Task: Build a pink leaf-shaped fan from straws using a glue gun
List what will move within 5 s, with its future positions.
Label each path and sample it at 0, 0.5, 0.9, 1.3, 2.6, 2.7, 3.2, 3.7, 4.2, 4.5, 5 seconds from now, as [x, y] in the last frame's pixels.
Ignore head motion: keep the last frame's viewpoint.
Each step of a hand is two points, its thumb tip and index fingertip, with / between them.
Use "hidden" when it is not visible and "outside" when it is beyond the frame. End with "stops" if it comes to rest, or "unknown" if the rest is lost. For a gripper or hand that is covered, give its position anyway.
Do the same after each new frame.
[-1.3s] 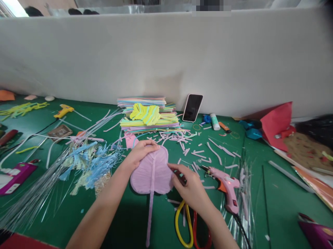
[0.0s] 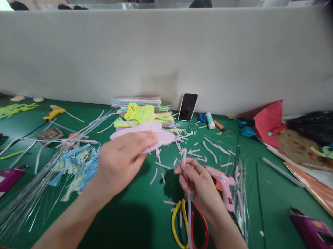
pink leaf-shaped fan: [146, 136] [162, 155] [163, 163] [154, 149] [153, 152] stops
long pink pipe cleaner: [189, 204] [184, 202] [185, 215] [170, 212] stops
pink glue gun: [223, 181] [223, 181] [223, 181] [223, 181] [206, 176] [206, 176] [204, 176] [205, 174] [208, 173] stops
left hand: [152, 148]/[156, 141] [145, 166]/[141, 157] [159, 168]/[159, 155] [158, 158]/[155, 141] [161, 158]/[155, 147] stops
right hand: [182, 161]/[183, 165] [180, 159]/[181, 166] [191, 170]/[183, 170] [180, 165]/[177, 158] [198, 181]/[208, 195] [197, 181]/[208, 196] [196, 183]/[206, 195] [197, 182]/[208, 194] [200, 181]/[210, 195] stops

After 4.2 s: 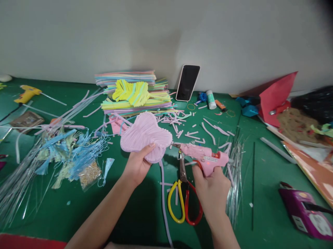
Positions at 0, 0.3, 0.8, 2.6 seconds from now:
pink leaf-shaped fan: [146, 137] [146, 137] [146, 136] [152, 141]
left hand: [154, 143]/[148, 130] [154, 143]/[148, 131] [154, 142]/[148, 129] [158, 149]/[154, 139]

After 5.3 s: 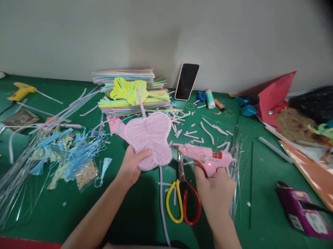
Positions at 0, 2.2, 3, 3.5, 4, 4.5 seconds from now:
pink leaf-shaped fan: [149, 140] hidden [143, 137] [143, 137] [121, 139] [136, 145]
long pink pipe cleaner: [162, 202] [162, 202] [162, 202] [162, 202] [162, 202] [199, 188]
pink glue gun: [208, 157] [208, 162] [206, 165] [225, 153] [223, 161] [223, 161]
right hand: [198, 164]/[209, 178] [199, 168]/[211, 182] [197, 170]/[209, 187] [209, 156]/[218, 166] [168, 169]/[173, 167] [184, 146]/[181, 146]

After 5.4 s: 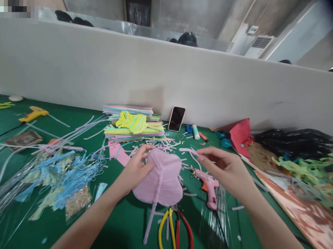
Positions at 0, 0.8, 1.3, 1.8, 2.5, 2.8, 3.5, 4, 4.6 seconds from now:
long pink pipe cleaner: [194, 155] [185, 153] [186, 156] [185, 156] [184, 159] [183, 160] [185, 162] [183, 165] [180, 167]
left hand: [157, 161]/[156, 153] [166, 161]/[164, 151] [166, 160]/[166, 150] [166, 158]/[169, 152] [165, 157]/[166, 156] [164, 157]/[166, 156] [164, 158]/[166, 156] [163, 159]/[165, 155] [161, 157]/[163, 155]
right hand: [197, 156]/[194, 157] [190, 154]/[186, 154] [190, 158]/[186, 157] [191, 157]/[186, 157] [187, 161]/[181, 155] [187, 163]/[181, 158] [190, 166]/[187, 160] [186, 171]/[184, 164] [180, 170]/[182, 164]

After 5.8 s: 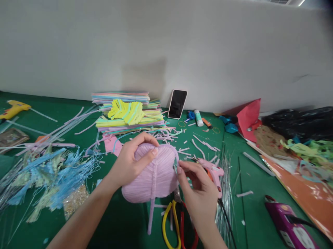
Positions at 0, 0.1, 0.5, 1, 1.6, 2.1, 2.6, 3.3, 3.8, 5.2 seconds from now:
pink leaf-shaped fan: [152, 174] [153, 174] [153, 174] [153, 175] [153, 173] [153, 174] [152, 174] [153, 175] [153, 175] [158, 189]
long pink pipe cleaner: [177, 163] [177, 163] [177, 164] [175, 164] [175, 166] [174, 168] [174, 168] [174, 169] [174, 169] [185, 201]
left hand: [156, 149]/[158, 147] [156, 149]/[157, 147] [156, 149]/[157, 147] [156, 148]/[156, 146] [154, 146]/[155, 144] [154, 146]/[155, 144] [154, 145]/[154, 143] [155, 146]/[155, 144] [155, 146]/[155, 144] [167, 159]/[163, 146]
right hand: [180, 170]/[178, 164] [179, 171]/[177, 165] [180, 171]/[177, 163] [178, 172]/[173, 163] [177, 174]/[174, 166] [176, 174]/[172, 165] [176, 174]/[172, 165] [176, 174]/[171, 167] [176, 174]/[171, 166] [177, 159]/[167, 156]

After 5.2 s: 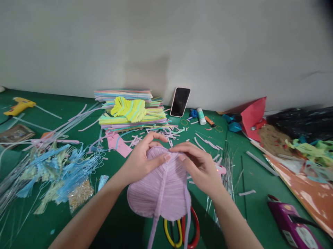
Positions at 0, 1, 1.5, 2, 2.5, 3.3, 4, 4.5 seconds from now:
pink leaf-shaped fan: [161, 185] [162, 184] [162, 182] [162, 183] [163, 182] [162, 176] [161, 173] [161, 172]
long pink pipe cleaner: [188, 197] [189, 197] [190, 195] [188, 195] [190, 196] [193, 194] [192, 192] [198, 217]
left hand: [170, 156]/[166, 143] [172, 157]/[169, 152] [170, 154]/[172, 151] [171, 156]/[173, 154] [171, 156]/[173, 153] [166, 148]/[166, 145] [164, 146]/[164, 143] [163, 145]/[163, 142]
right hand: [180, 156]/[170, 153] [182, 158]/[175, 155] [188, 152]/[184, 149] [180, 149]/[182, 157] [183, 151]/[184, 161] [191, 152]/[186, 168] [183, 160]/[180, 162] [180, 167]/[178, 163]

